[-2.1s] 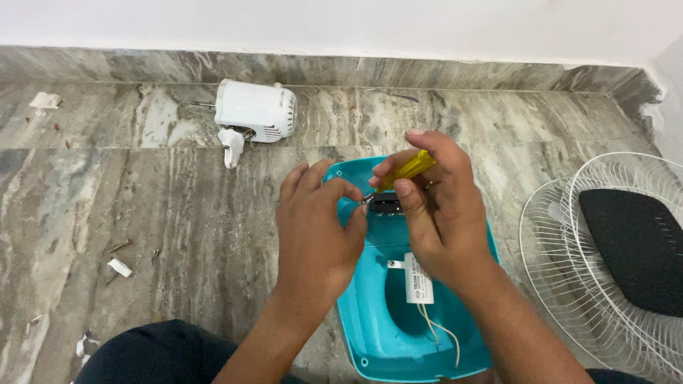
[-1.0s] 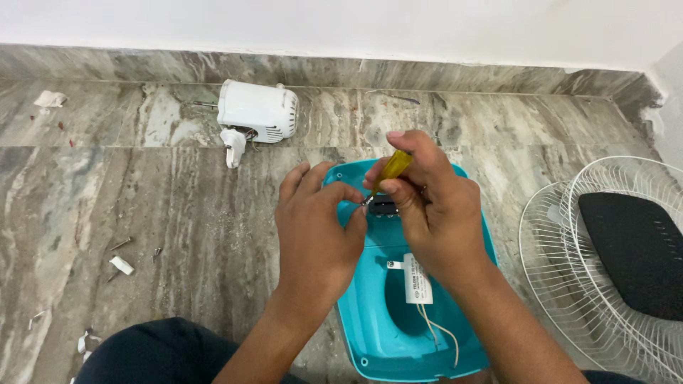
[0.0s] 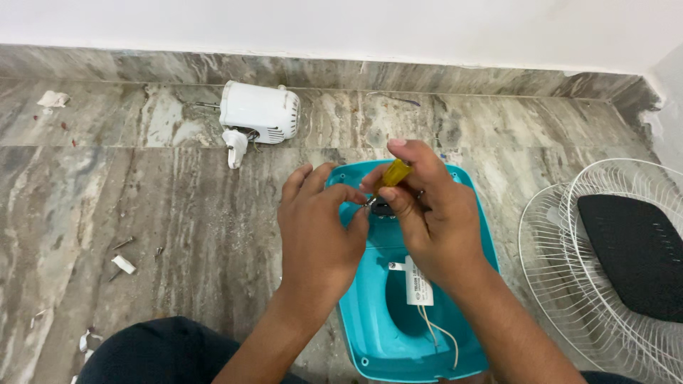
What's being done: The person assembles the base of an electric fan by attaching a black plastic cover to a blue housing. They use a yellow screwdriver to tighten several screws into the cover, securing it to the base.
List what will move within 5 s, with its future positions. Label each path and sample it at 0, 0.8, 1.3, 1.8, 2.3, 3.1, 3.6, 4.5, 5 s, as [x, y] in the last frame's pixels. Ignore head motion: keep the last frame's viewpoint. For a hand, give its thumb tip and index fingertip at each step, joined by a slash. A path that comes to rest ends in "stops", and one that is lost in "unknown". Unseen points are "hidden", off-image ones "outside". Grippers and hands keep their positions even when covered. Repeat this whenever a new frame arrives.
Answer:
blue fan base housing: [413, 273] [413, 272] [412, 273] [413, 273] [415, 274] [419, 281] [400, 237] [380, 216] [380, 216]
yellow screwdriver: [393, 176] [401, 172] [392, 175] [411, 170] [415, 173] [498, 186] [474, 182] [407, 215] [274, 268]
small metal screw: [366, 206] [365, 204] [364, 206] [366, 206] [367, 205] [379, 223] [371, 206] [280, 230] [243, 239]
left hand: [362, 213]/[358, 201] [362, 212]/[358, 198] [361, 213]/[359, 199] [363, 213]/[360, 201] [365, 215]/[360, 197] [375, 234]/[375, 221] [366, 212]/[366, 200] [302, 239]/[305, 219] [254, 234]/[254, 225]
right hand: [383, 191]/[391, 142] [394, 185]/[408, 135] [381, 188]/[391, 143] [403, 181]/[423, 133] [403, 188]/[432, 131] [460, 186]/[456, 172] [486, 175]/[453, 189] [407, 226]/[404, 201] [278, 280]/[282, 265]

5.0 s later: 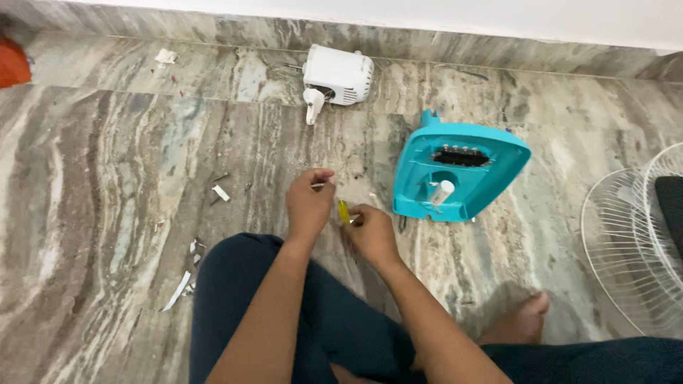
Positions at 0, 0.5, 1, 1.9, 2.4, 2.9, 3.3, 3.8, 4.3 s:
yellow screwdriver: [345, 213] [325, 222] stops
black plastic base cover: [672, 213] [672, 213] [672, 213] outside outside outside outside [589, 121] [447, 181]
small metal screw: [320, 185] [319, 184] [365, 176] [658, 218] hidden hidden hidden hidden hidden
left hand: [330, 181]/[330, 174] [332, 177]/[331, 172] [361, 179]/[364, 171] [664, 222]/[672, 216] outside outside/[666, 219] [679, 217]/[678, 180] [508, 156]/[506, 127] [391, 198]/[392, 187]
right hand: [346, 226]/[349, 214] [346, 221]/[356, 215] [494, 196]/[490, 192] outside outside outside outside [631, 191]/[634, 190] [488, 206]/[506, 186]

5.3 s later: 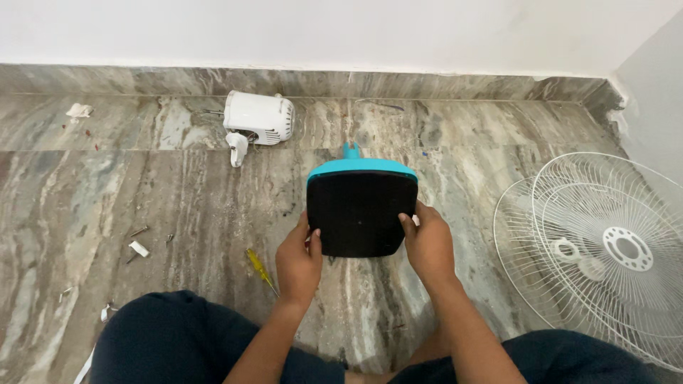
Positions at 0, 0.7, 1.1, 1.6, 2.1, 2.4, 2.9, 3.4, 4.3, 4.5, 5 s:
blue fan base housing: [361, 167] [376, 216] [386, 249] [379, 254] [375, 255] [363, 207] [341, 121] hidden hidden hidden hidden
black plastic base cover: [361, 214] [374, 194] [396, 177] [410, 182] [408, 183] [408, 189] [404, 197] [400, 190] stops
left hand: [317, 231]/[308, 209] [308, 198]/[301, 173] [334, 174]/[330, 162] [348, 169]/[335, 158] [356, 169]/[338, 160] [356, 174]/[334, 157] [354, 179]/[332, 149] [354, 168]/[330, 144] [354, 165]/[329, 132] [354, 165]/[330, 127] [385, 155]/[353, 115]
right hand: [402, 215]/[410, 199] [438, 171]/[439, 192] [453, 149]/[455, 168] [468, 159]/[467, 165] [468, 157]/[467, 160] [468, 155]/[470, 159] [463, 157]/[467, 168] [461, 156]/[470, 166] [459, 160]/[466, 137] stops

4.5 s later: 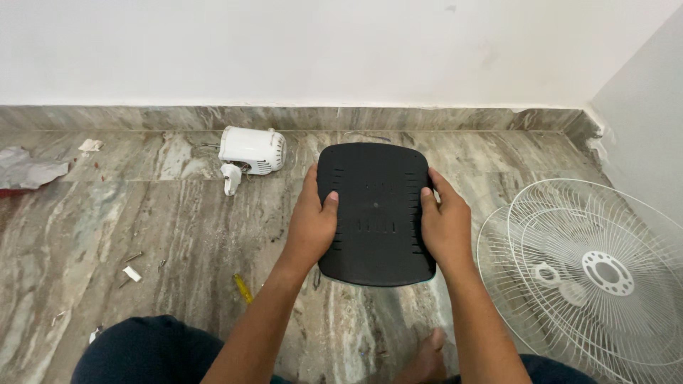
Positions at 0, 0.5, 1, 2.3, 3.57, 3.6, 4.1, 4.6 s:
black plastic base cover: [376, 211] [378, 212] [379, 214] [381, 219] [385, 223] [385, 223] [367, 225] [365, 217]
left hand: [335, 191]/[314, 158] [363, 182]/[336, 148] [380, 197]/[352, 154] [398, 221]/[383, 179] [376, 203]/[362, 171] [374, 199]/[361, 168] [334, 175]/[332, 163] [338, 192]/[334, 176]
right hand: [425, 185]/[432, 164] [427, 189]/[432, 168] [401, 195]/[432, 163] [386, 195]/[405, 165] [399, 187]/[417, 157] [400, 188]/[418, 157] [390, 195]/[425, 153] [393, 202]/[404, 176]

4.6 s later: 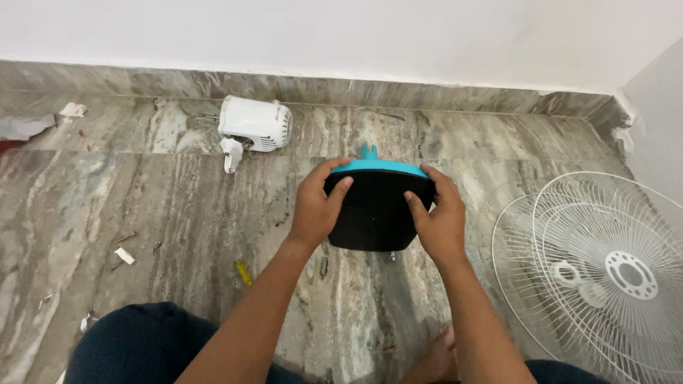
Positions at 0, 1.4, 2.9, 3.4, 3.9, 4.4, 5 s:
blue fan base housing: [376, 166] [341, 175] [341, 175] [361, 165] [383, 157] hidden hidden
black plastic base cover: [377, 210] [368, 207] [368, 207] [363, 211] [376, 207] [399, 238] [384, 224]
small metal screw: [157, 246] [157, 246] [198, 233] hidden hidden hidden hidden
left hand: [350, 182]/[345, 163] [134, 260]/[138, 253] [194, 235]/[195, 234] [328, 200]/[315, 166] [344, 181]/[340, 159] [345, 163]/[342, 144] [331, 167]/[324, 141]
right hand: [409, 195]/[423, 167] [195, 247]/[194, 237] [201, 236]/[199, 232] [400, 198]/[402, 194] [422, 192]/[420, 195] [466, 182]/[469, 178] [435, 158]/[437, 156]

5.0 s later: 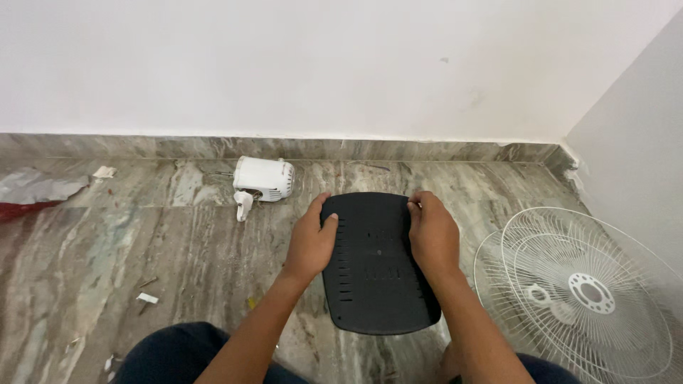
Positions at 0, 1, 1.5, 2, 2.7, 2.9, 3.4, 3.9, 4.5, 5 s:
black plastic base cover: [378, 259] [374, 250] [374, 251] [372, 250] [375, 255] [382, 260] [388, 266] [392, 266] stops
small metal screw: hidden hidden hidden hidden [394, 187] [396, 188] [401, 190] [407, 193] stops
left hand: [333, 214]/[326, 194] [324, 207]/[319, 195] [324, 210]/[314, 191] [330, 209]/[315, 190] [334, 220]/[319, 193] [340, 223]/[325, 194] [348, 224]/[333, 193] stops
right hand: [413, 204]/[415, 203] [394, 183]/[400, 184] [395, 185]/[400, 186] [390, 196]/[395, 194] [398, 192]/[403, 192] [392, 192]/[396, 192] [344, 195]/[341, 189] [343, 201]/[340, 192] [344, 204]/[345, 188] [347, 201]/[347, 191]

